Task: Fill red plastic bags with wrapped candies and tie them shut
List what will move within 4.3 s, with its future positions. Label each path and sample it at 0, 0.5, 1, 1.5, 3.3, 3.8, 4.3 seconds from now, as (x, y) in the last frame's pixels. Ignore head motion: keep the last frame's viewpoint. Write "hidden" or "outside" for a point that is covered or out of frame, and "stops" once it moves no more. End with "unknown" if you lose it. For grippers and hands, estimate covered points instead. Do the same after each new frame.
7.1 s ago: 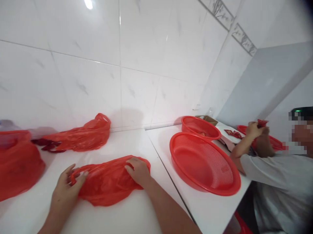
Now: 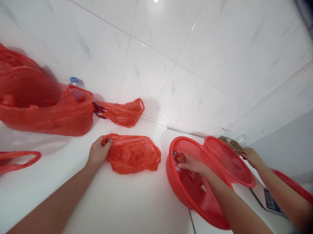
handful of wrapped candies: hidden (178, 163) (163, 155) (145, 144) (127, 157) stops
small handful of wrapped candies: (193, 176) (193, 176) (193, 176) (193, 176) (193, 176) (191, 170) (189, 165)

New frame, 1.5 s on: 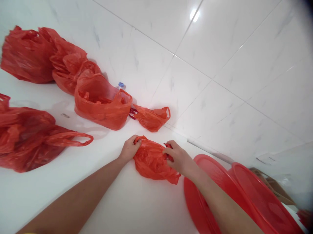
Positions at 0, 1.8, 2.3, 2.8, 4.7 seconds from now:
handful of wrapped candies: (168, 152) (149, 159) stops
small handful of wrapped candies: (216, 201) (216, 201) (214, 195) (213, 189) (154, 152)
pale wrapped candy: (226, 225) (226, 225) (226, 225) (226, 225) (220, 197)

